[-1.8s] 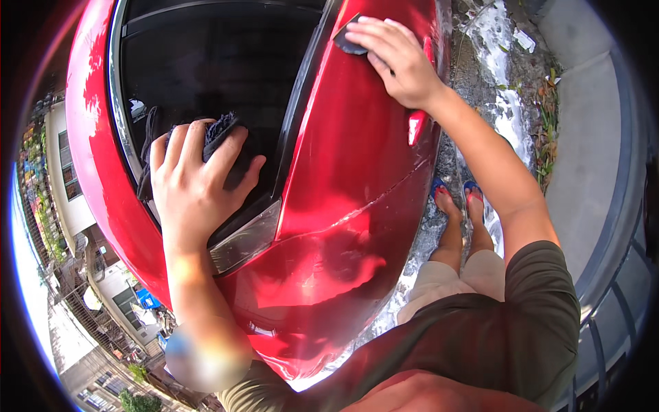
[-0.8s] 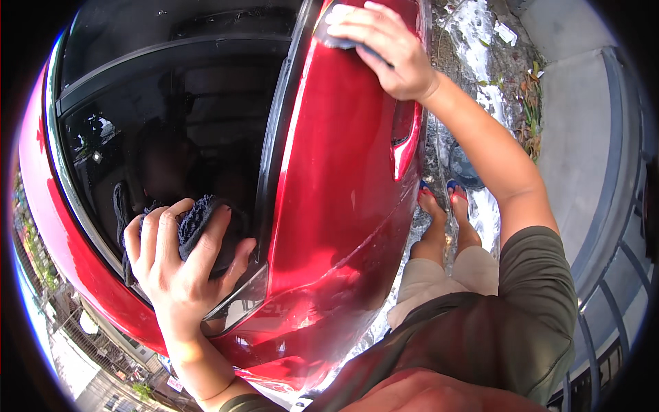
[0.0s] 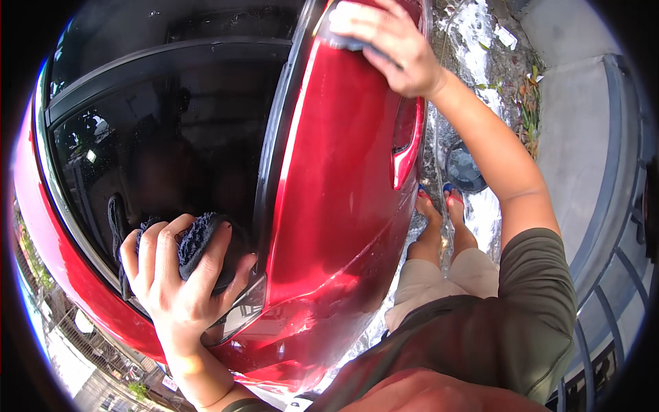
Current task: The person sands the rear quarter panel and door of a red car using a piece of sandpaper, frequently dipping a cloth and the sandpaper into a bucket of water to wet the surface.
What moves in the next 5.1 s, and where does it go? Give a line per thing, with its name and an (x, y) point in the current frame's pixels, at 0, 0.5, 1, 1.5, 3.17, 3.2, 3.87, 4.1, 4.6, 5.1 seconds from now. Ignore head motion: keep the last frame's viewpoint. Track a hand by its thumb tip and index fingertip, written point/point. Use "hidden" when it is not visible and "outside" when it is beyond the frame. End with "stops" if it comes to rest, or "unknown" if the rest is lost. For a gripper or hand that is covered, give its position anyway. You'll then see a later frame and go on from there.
dark microfiber cloth: (196, 244) (194, 257) (193, 246) (194, 237) (198, 234) (199, 233) (160, 301) (143, 374) (174, 356) (176, 353)
dark sandpaper piece with yellow edge: (345, 29) (327, 131) (317, 95) (332, 10) (319, 40) (310, 75) (389, 282) (369, 329) (263, 380) (216, 375)
left hand: (239, 258)/(223, 232) (236, 265)/(220, 241) (237, 265)/(214, 236) (244, 257)/(218, 227) (241, 260)/(219, 231) (239, 262)/(218, 234) (182, 299)/(140, 309) (150, 365)/(128, 376) (183, 354)/(159, 355) (196, 356)/(164, 351)
right hand: (365, 68)/(338, 53) (360, 46)/(336, 26) (322, 146)/(314, 94) (328, 52)/(337, 6) (301, 113)/(323, 54) (296, 131)/(315, 69) (398, 289)/(388, 252) (367, 341)/(359, 313) (268, 383)/(246, 370) (229, 383)/(198, 365)

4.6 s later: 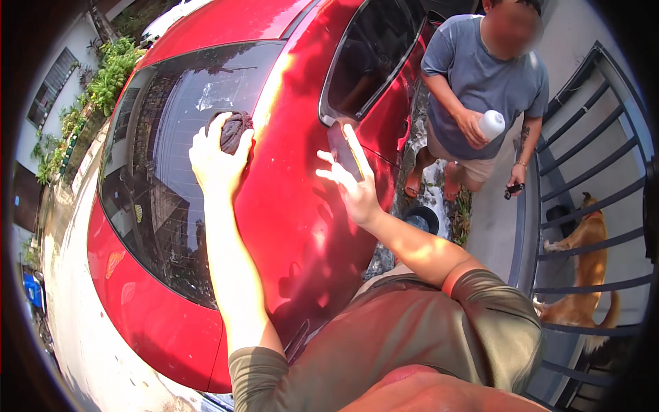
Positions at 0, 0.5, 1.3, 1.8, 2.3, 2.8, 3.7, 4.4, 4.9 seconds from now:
dark microfiber cloth: (233, 132) (233, 134) (295, 132) (362, 177) (425, 203) (417, 225) (447, 214) (398, 109) (387, 119)
dark sandpaper piece with yellow edge: (345, 149) (320, 123) (327, 100) (403, 134) (500, 183) (473, 258) hidden (414, 113) (422, 146)
left hand: (250, 134)/(229, 115) (251, 149)/(213, 131) (317, 152)/(296, 120) (364, 226)/(367, 191) (427, 216)/(422, 204) (418, 234)/(413, 222) (449, 225)/(439, 210) (408, 126)/(393, 122) (375, 123)/(388, 114)
right hand: (335, 169)/(344, 131) (319, 136)/(319, 107) (338, 120)/(325, 92) (385, 147)/(394, 124) (503, 182)/(497, 180) (480, 255)/(475, 257) (442, 224)/(432, 224) (426, 108)/(411, 109) (432, 146)/(421, 142)

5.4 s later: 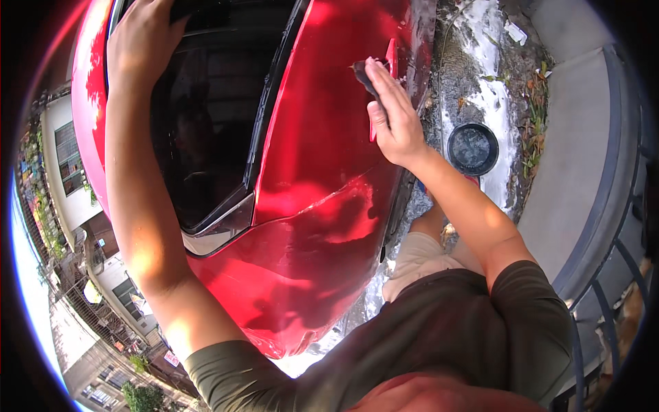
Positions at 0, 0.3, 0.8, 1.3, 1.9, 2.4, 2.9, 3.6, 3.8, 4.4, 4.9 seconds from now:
dark microfiber cloth: (183, 8) (170, 21) (170, 17) (166, 26) (160, 30) (162, 23) (162, 24) (170, 18) stops
dark sandpaper piece with yellow edge: (366, 76) (326, 40) (322, 21) (317, 5) (309, 113) outside (320, 66) (321, 34) (317, 37) (318, 23) (318, 56)
left hand: (177, 15)/outside (142, 45)/(144, 7) (149, 34)/(148, 3) (139, 43)/(135, 13) (136, 49)/(132, 19) (138, 44)/(135, 14) (142, 43)/(137, 12) (156, 35)/outside (155, 40)/(151, 6) stops
right hand: (367, 112)/(368, 73) (325, 67)/(333, 29) (327, 9)/outside (318, 36)/(327, 5) (325, 100)/(310, 67) (346, 37)/(335, 9) (336, 97)/(318, 60) (328, 67)/(328, 30) (318, 73)/(321, 34) (322, 54)/(329, 15) (322, 91)/(320, 50)

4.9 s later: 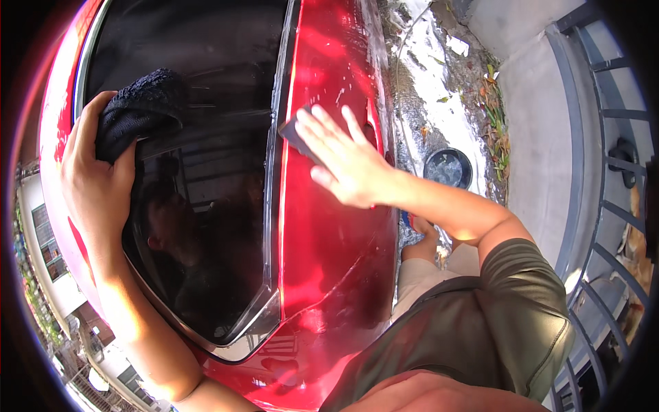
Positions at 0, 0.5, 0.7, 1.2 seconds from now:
dark microfiber cloth: (137, 111) (135, 107) (136, 115) (124, 125)
dark sandpaper piece with yellow edge: (301, 134) (299, 53) (295, 91) (305, 62)
left hand: (118, 139)/(109, 90) (121, 136)/(112, 86) (118, 140)/(109, 92) (103, 153)/(94, 104)
right hand: (313, 173)/(301, 127) (313, 84)/(304, 50) (319, 123)/(300, 89) (335, 101)/(303, 75)

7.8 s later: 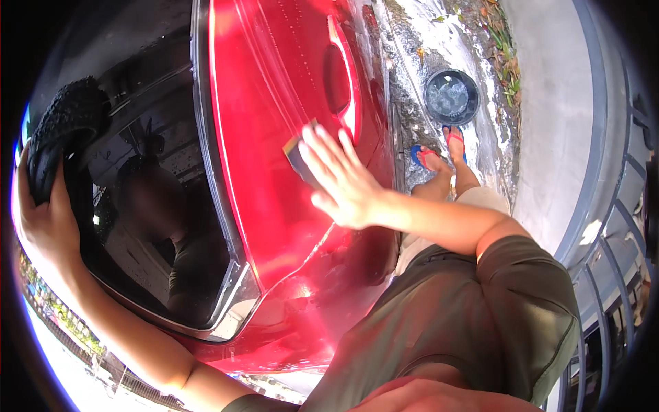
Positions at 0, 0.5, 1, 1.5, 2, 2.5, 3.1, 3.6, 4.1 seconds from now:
dark sandpaper piece with yellow edge: (304, 160) (292, 57) (296, 47) (296, 35) (289, 74) (272, 65) outside (255, 61) (268, 169)
right hand: (306, 180)/(302, 125) (288, 96)/(301, 44) (291, 63)/(308, 31) (286, 62)/(312, 30) (286, 107)/(306, 62) (282, 95)/(293, 41) (262, 6)/outside (264, 76)/(265, 28) (259, 146)/(239, 89)

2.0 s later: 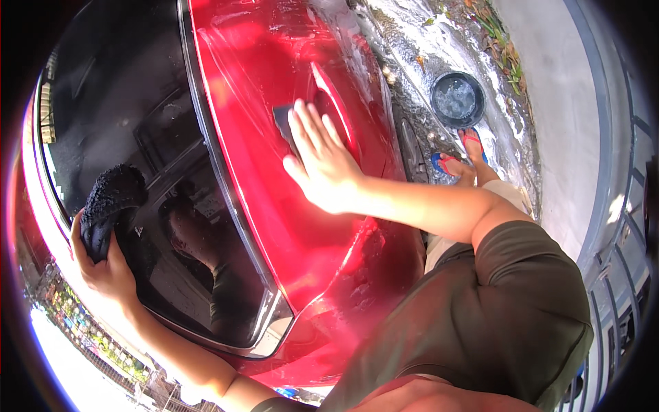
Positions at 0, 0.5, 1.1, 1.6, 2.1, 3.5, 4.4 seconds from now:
dark sandpaper piece with yellow edge: (288, 126) (271, 121) (241, 27) (256, 118) (285, 211) (242, 89) (215, 55)
right hand: (291, 155)/(301, 111) (286, 146)/(284, 95) (249, 66)/(252, 27) (267, 131)/(258, 86) (275, 193)/(248, 148) (277, 142)/(258, 100) (239, 98)/(225, 58)

